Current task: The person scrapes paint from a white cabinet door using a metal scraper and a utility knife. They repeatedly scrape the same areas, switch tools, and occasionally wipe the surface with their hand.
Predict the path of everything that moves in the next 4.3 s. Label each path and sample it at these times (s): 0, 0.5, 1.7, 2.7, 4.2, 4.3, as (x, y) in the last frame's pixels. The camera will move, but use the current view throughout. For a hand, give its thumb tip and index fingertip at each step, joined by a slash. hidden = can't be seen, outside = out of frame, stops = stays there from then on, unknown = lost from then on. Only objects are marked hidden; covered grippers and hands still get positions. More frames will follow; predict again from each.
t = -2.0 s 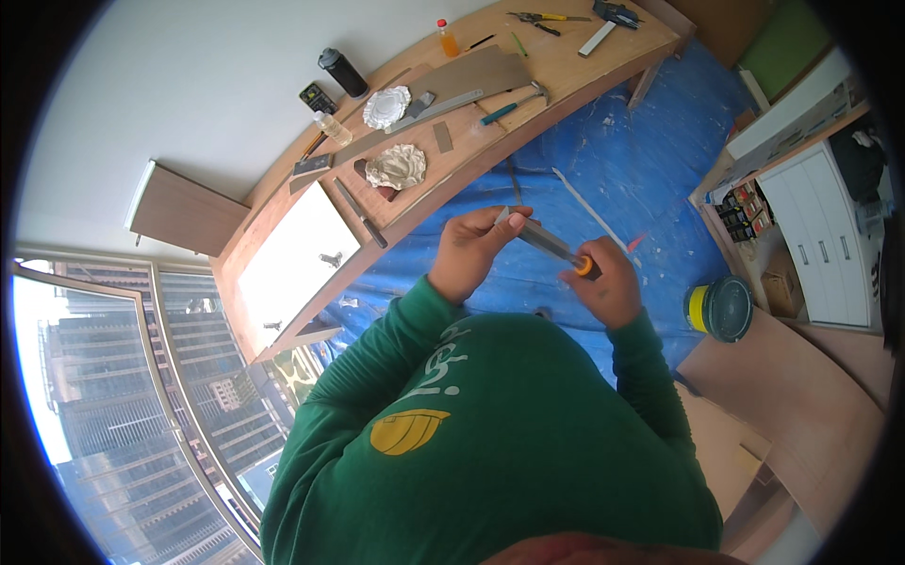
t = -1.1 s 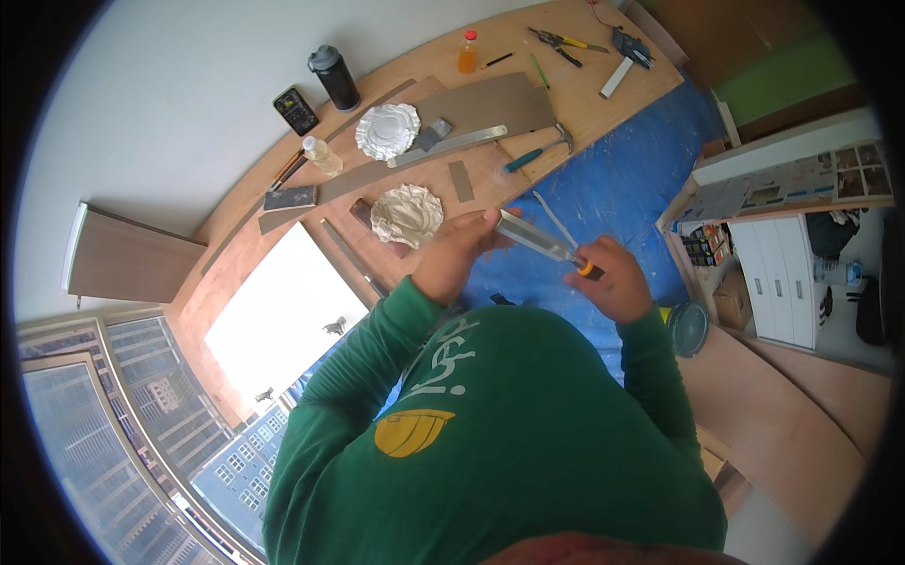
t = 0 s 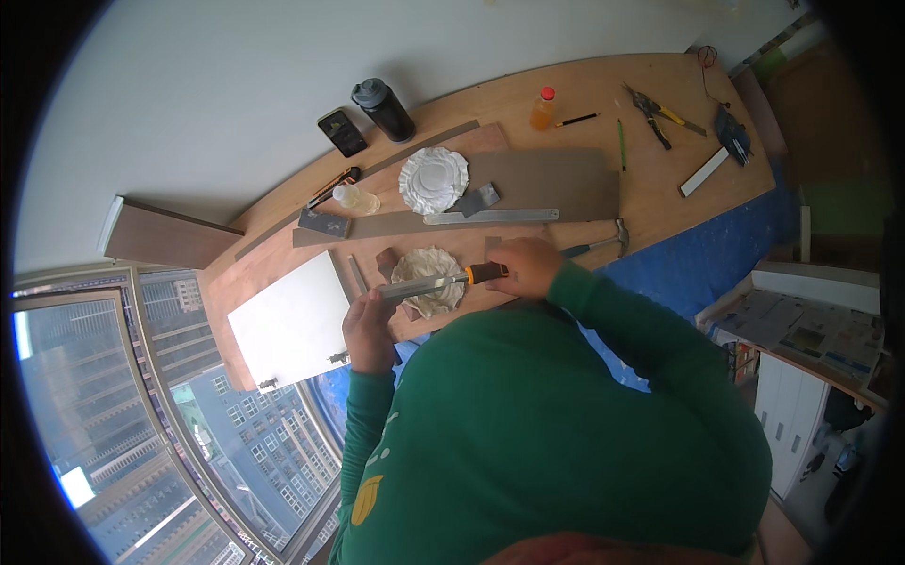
chisel with black and orange handle: (441, 281) (463, 256) (470, 211) (362, 184) (364, 198) (364, 198)
left hand: (370, 293)/(385, 291) (390, 289)/(397, 281) (439, 435)/(433, 433) (460, 482)/(458, 483) (496, 420)/(495, 414) (496, 421)/(497, 413)
right hand: (491, 287)/(502, 271) (502, 272)/(514, 254) (509, 229)/(509, 213) (391, 180)/(385, 180) (483, 272)/(476, 261) (481, 279)/(474, 268)

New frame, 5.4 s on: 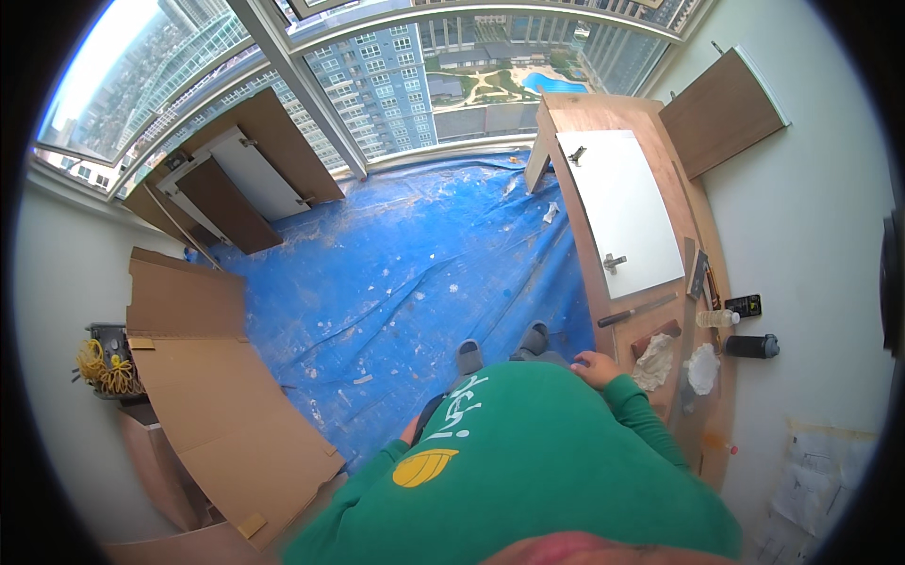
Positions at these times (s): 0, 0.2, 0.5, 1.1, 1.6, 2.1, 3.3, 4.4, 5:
left hand: (430, 419)/(434, 416) (430, 415)/(432, 415) (430, 397)/(429, 399) (417, 335)/(416, 342) (394, 255)/(393, 266) (368, 61)/(364, 69) (321, 35)/(320, 42) stops
right hand: (571, 367)/(577, 358) (566, 346)/(572, 340) (556, 278)/(559, 274) (604, 251)/(597, 256) (576, 238)/(571, 241) (572, 84)/(575, 91) (512, 3)/(518, 11) stops

